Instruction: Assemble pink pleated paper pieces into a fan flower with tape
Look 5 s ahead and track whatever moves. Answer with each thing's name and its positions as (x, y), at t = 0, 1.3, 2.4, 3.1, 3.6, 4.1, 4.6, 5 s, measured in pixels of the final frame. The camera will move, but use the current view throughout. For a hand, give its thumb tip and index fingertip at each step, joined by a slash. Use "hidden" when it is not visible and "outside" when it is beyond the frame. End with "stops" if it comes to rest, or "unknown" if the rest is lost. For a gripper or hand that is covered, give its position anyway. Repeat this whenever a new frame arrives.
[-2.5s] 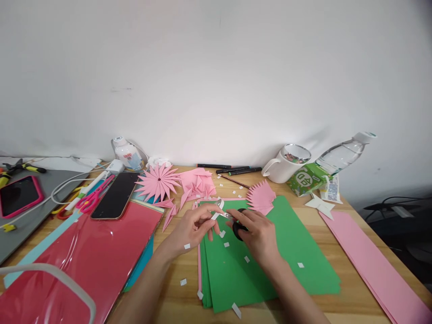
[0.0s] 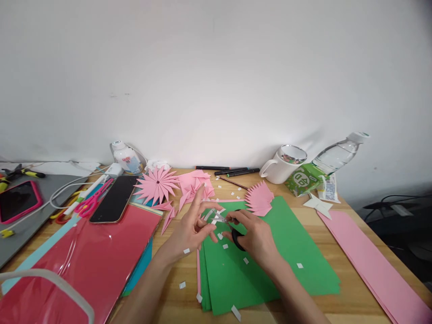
black-handled scissors: (234, 229) (233, 226) (233, 232) (236, 233) (236, 236) (238, 234) (246, 232) (246, 232)
roll of white double-sided tape: (211, 222) (209, 220) (208, 228) (207, 241) (207, 246) (209, 246) (210, 244) (208, 225)
left hand: (214, 225)/(198, 184) (220, 218)/(185, 181) (216, 224)/(191, 180) (216, 232)/(193, 183) (217, 237)/(192, 183) (217, 238)/(188, 184) (219, 238)/(190, 184) (213, 224)/(184, 179)
right hand: (226, 229)/(225, 220) (226, 223)/(226, 217) (225, 236)/(220, 222) (224, 242)/(222, 227) (224, 241)/(228, 239) (232, 240)/(225, 224) (247, 220)/(243, 221) (236, 214)/(237, 223)

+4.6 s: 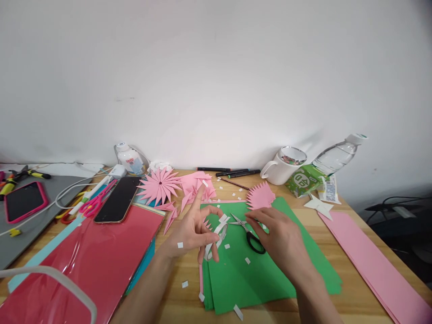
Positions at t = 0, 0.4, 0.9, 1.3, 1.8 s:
pink pleated paper fan: (205, 224) (205, 224) (197, 227) (196, 224) (199, 217)
roll of white double-sided tape: (213, 242) (210, 224) (169, 201) (179, 208) (189, 217)
left hand: (221, 237)/(192, 184) (215, 223)/(187, 179) (187, 198)/(166, 176) (187, 196)/(167, 176) (186, 201)/(171, 176)
right hand: (248, 220)/(244, 220) (238, 213)/(238, 222) (200, 245)/(199, 207) (201, 231)/(196, 208) (211, 219)/(212, 199)

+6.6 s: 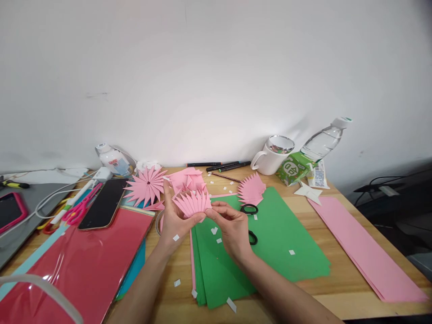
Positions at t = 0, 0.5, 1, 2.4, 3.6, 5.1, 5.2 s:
pink pleated paper fan: (192, 202) (195, 205) (194, 203) (196, 206) (198, 210) (176, 196) (175, 194)
roll of white double-sided tape: (163, 223) (162, 223) (161, 224) (162, 225) (162, 225) (177, 225) (177, 226)
right hand: (206, 212)/(210, 210) (206, 217)/(213, 221) (206, 209)/(206, 212) (208, 206)/(206, 210) (208, 206)/(209, 211) (212, 207)/(209, 209) (215, 197)/(206, 192)

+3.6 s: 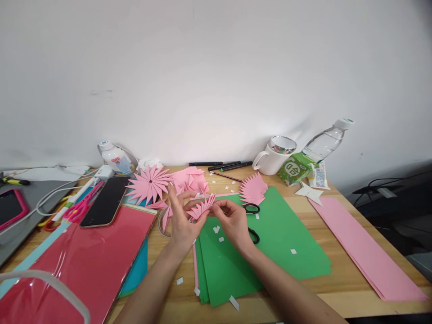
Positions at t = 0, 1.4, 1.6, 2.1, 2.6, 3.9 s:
pink pleated paper fan: (201, 208) (180, 194) (178, 192) (178, 193) (190, 199) hidden
folded pink paper petal: hidden hidden hidden (212, 178) (213, 195) (217, 198)
roll of white double-sided tape: (166, 222) (180, 223) (180, 223) (179, 222) (163, 223) hidden
left hand: (205, 209)/(169, 181) (190, 195)/(151, 176) (188, 195)/(149, 179) (190, 196)/(152, 181) (202, 204)/(165, 182) unknown
right hand: (212, 204)/(212, 209) (214, 205)/(212, 207) (217, 196)/(209, 190) (206, 183)/(206, 186) (209, 202)/(209, 195) (220, 191)/(212, 195)

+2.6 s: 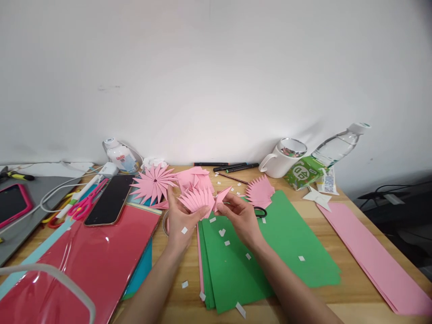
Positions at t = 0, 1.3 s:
right hand: (218, 205)/(217, 197) (229, 194)/(219, 197)

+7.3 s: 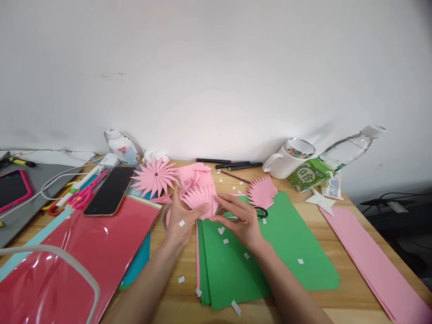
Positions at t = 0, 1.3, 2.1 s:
right hand: (213, 219)/(216, 197) (216, 210)/(218, 201) (216, 211)/(219, 201)

